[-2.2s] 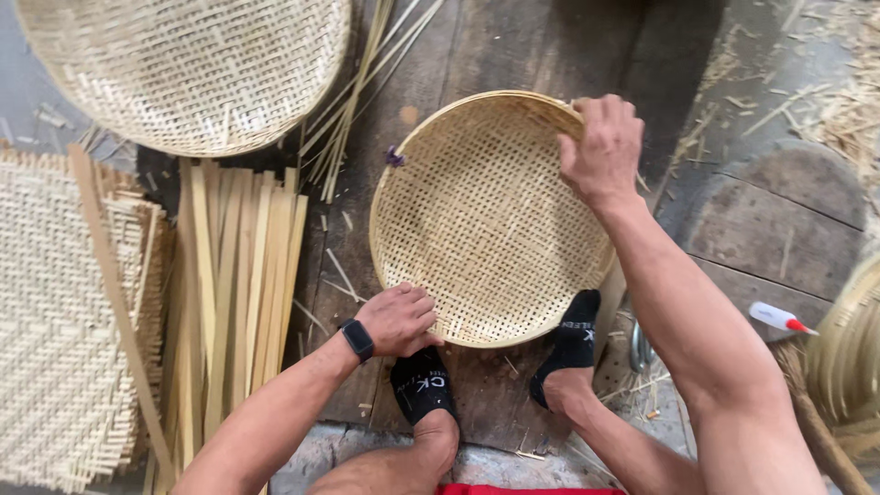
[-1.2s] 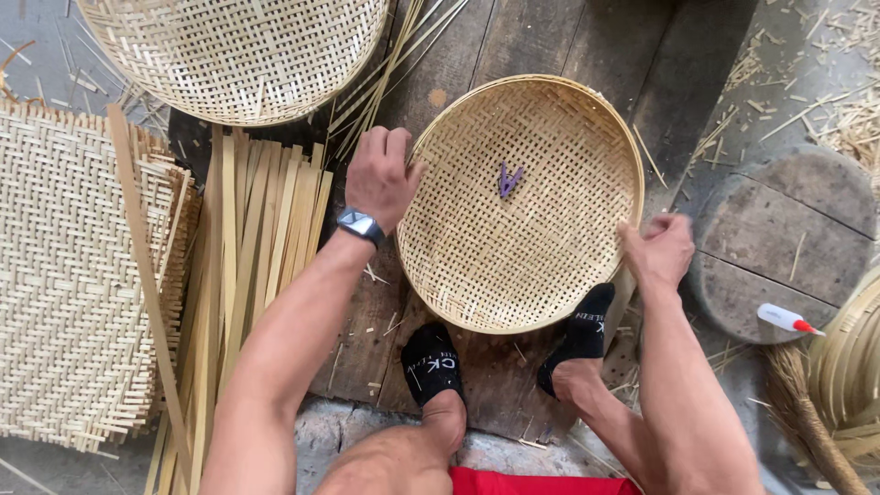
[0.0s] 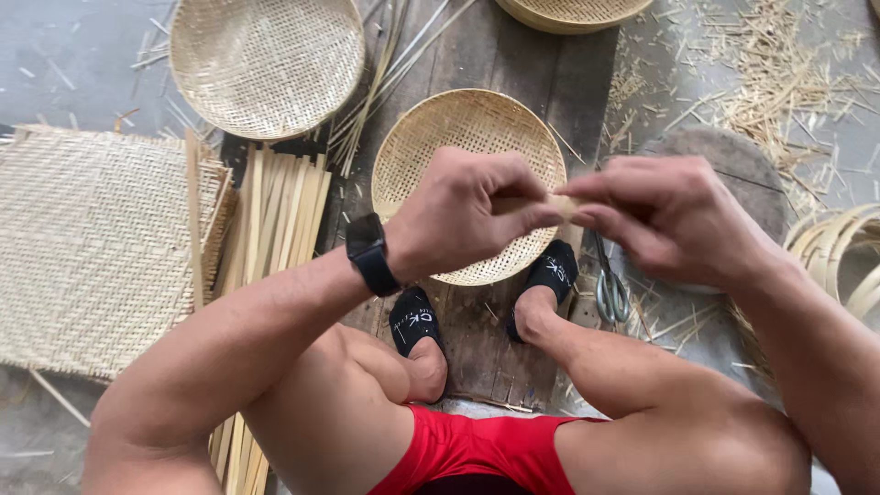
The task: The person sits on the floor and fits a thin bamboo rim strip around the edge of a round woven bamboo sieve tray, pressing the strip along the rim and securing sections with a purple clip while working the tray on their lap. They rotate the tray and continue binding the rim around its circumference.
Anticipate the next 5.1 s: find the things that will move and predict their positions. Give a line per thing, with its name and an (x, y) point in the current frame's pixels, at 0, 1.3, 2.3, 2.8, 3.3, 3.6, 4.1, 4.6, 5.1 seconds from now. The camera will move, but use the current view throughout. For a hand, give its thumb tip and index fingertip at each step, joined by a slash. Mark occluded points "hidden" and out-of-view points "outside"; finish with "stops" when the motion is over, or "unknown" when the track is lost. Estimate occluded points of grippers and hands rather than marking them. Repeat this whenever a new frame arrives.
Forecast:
round woven bamboo sieve tray: (467, 172) (467, 172) (467, 172) (467, 172) (464, 176) (464, 178) (468, 190) (461, 172) (457, 172)
purple clip: (456, 168) (456, 168) (456, 168) (456, 168) (456, 168) (456, 168) (456, 168) (458, 172) (412, 121)
thin bamboo rim strip: (561, 209) (572, 311) (562, 321) (509, 291) (496, 297) (496, 301) (482, 301) (482, 296) (487, 290)
left hand: (552, 216)/(548, 200) (580, 273)/(579, 260) (369, 57)/(374, 62) (387, 171)/(380, 162) (388, 167)/(384, 154) (389, 167)/(384, 155) (389, 163)/(386, 155) (389, 166)/(385, 153) (393, 163)/(391, 160)
right hand: (581, 217)/(568, 195) (607, 266)/(596, 244) (781, 125)/(792, 109) (584, 148)/(583, 135) (572, 186)/(573, 169) (577, 183)/(577, 167) (561, 195)/(565, 170) (465, 187)/(492, 173) (426, 139)/(427, 133)

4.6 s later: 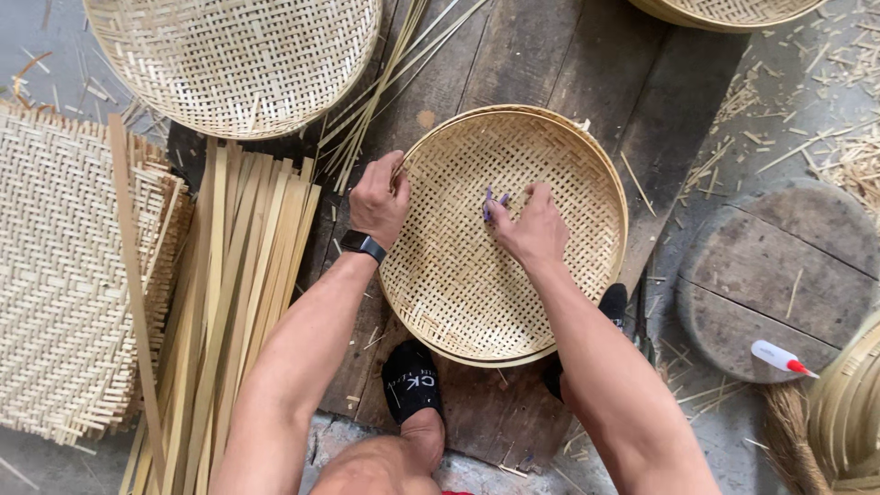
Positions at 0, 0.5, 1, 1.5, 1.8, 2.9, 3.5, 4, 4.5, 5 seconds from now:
purple clip: (492, 205) (441, 144) (407, 146) (409, 179) stops
thin bamboo rim strip: (498, 364) (505, 362) (502, 362) (480, 356) (465, 360) (473, 352) (475, 349) (473, 350) (474, 352) (486, 366)
left hand: (401, 172)/(398, 156) (406, 169)/(404, 166) (406, 167)/(401, 161) (438, 350)/(432, 343) (437, 361)/(428, 345) (443, 352)/(431, 337) (445, 346)/(429, 334) (446, 346)/(428, 336) (429, 347)/(415, 320) (432, 360)/(409, 337)
right hand: (494, 208)/(532, 193) (456, 155)/(458, 145) (435, 181)/(428, 142) (524, 358)/(519, 343) (507, 360)/(524, 345) (506, 358)/(515, 344) (502, 352)/(508, 343) (505, 353)/(517, 332) (524, 352)/(521, 347) (523, 172)/(525, 157)

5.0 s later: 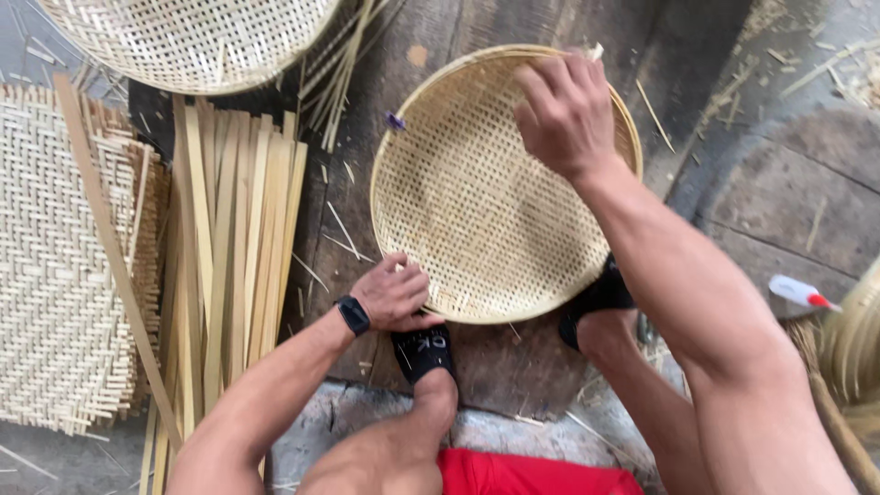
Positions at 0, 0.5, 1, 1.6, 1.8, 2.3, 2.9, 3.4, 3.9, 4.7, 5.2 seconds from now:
thin bamboo rim strip: (495, 320) (494, 321) (493, 324) (478, 326) (477, 326) (472, 324) (473, 318) (470, 311) (470, 311) (477, 311) (448, 308)
left hand: (439, 318)/(414, 297) (441, 325)/(415, 302) (441, 325)/(415, 302) (438, 324)/(409, 299) (441, 325)/(412, 298) (442, 322)/(413, 296) (441, 315)/(415, 290) (440, 307)/(413, 282) stops
right hand: (527, 108)/(529, 89) (511, 64)/(520, 64) (503, 73)/(536, 71) (467, 78)/(504, 63) (565, 101)/(589, 84) (617, 157)/(636, 145) (623, 197)/(638, 195) (493, 317)/(495, 310) (491, 315)/(496, 310) (517, 313)/(519, 307) (458, 316)/(461, 309)

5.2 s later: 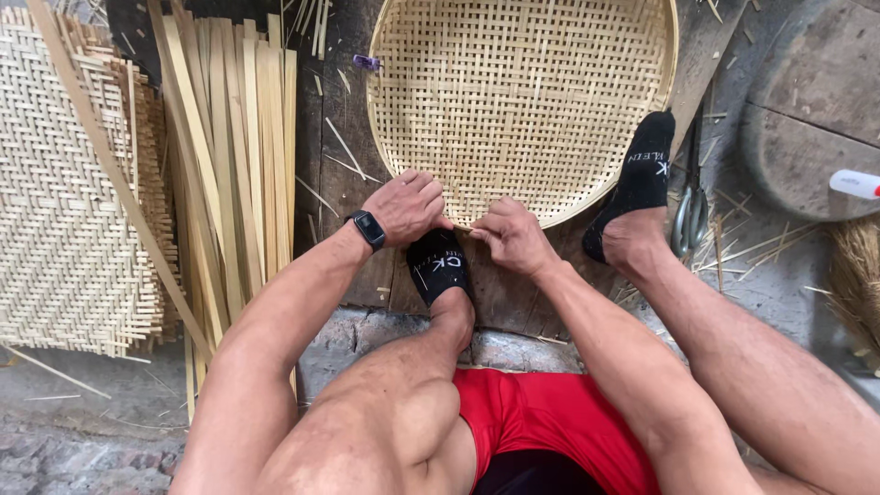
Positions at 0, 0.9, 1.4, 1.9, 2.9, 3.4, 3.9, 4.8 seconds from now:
round woven bamboo sieve tray: (521, 80) (520, 78) (513, 76) (513, 74) (510, 78) (518, 61) (524, 70) (524, 59)
thin bamboo rim strip: (465, 228) (475, 228) (463, 222) (459, 220) (454, 222) (470, 208) (477, 217) (491, 208)
left hand: (449, 224)/(428, 206) (423, 209)/(411, 188) (442, 216)/(436, 206) (444, 212)/(436, 210) (401, 173)/(398, 178) (428, 175)/(423, 189) (455, 218)/(450, 204) (452, 194)/(447, 186)
right hand: (476, 236)/(478, 229) (491, 234)/(507, 223) (476, 231)/(476, 223) (474, 228)/(476, 220) (468, 226)/(490, 218) (480, 222)/(496, 204) (483, 228)/(499, 215) (520, 213)/(525, 203)

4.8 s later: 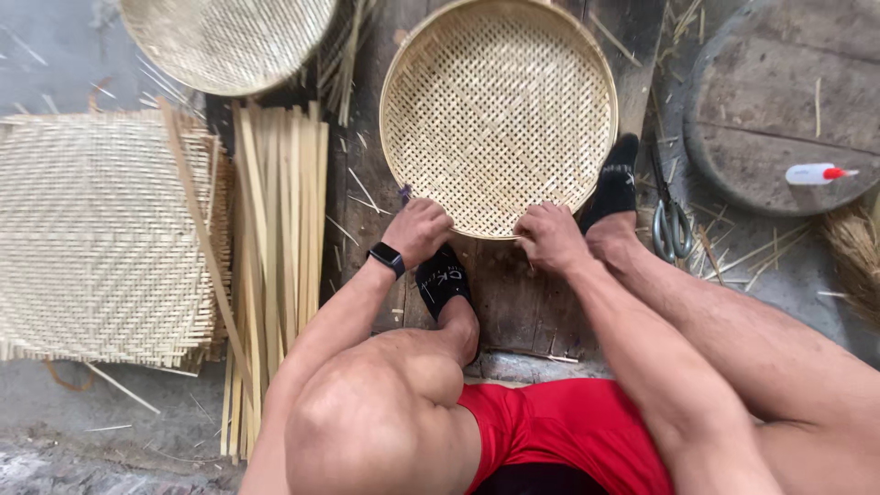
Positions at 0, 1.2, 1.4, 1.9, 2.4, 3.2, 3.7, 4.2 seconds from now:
round woven bamboo sieve tray: (498, 118) (644, 96) (520, 130) (515, 163) (516, 160) (513, 167) stops
thin bamboo rim strip: (488, 238) (597, 181) (517, 253) (525, 276) (525, 271) (518, 278) (500, 285) (520, 281)
left hand: (454, 229)/(449, 222) (533, 164)/(487, 131) (452, 201)/(453, 173) (419, 171)/(402, 182) (425, 157)/(392, 157) (428, 197)/(406, 208) (417, 192)/(399, 206) (419, 190)/(401, 195)
right hand: (514, 240)/(517, 231) (608, 210)/(603, 192) (588, 212)/(587, 175) (623, 165)/(636, 177) (610, 199)/(626, 209) (621, 146)/(636, 154) (613, 176)/(625, 182) (612, 181)/(614, 180)

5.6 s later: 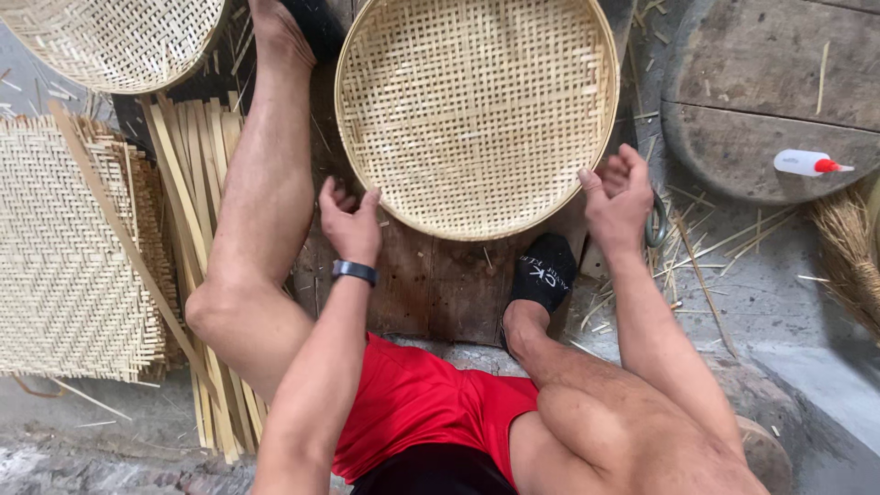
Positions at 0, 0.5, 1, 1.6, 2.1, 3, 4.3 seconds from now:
round woven bamboo sieve tray: (476, 103) (475, 101) (477, 107) (472, 107) (455, 118) (459, 148) (511, 195)
purple clip: outside outside outside outside outside outside (718, 253)
thin bamboo rim strip: (476, 238) (473, 238) (478, 242) (478, 246) (408, 245) (441, 274) (510, 217)
left hand: (377, 195)/(348, 184) (447, 233)/(446, 233) (453, 235)/(443, 248) (471, 247)/(458, 245) (496, 251)/(473, 252) (357, 178)/(315, 151) (396, 229)/(388, 176)
right hand: (582, 176)/(606, 159) (531, 213)/(540, 210) (529, 223)/(542, 230) (500, 248)/(511, 240) (575, 178)/(583, 179) (581, 143)/(581, 135) (671, 239)/(674, 200)

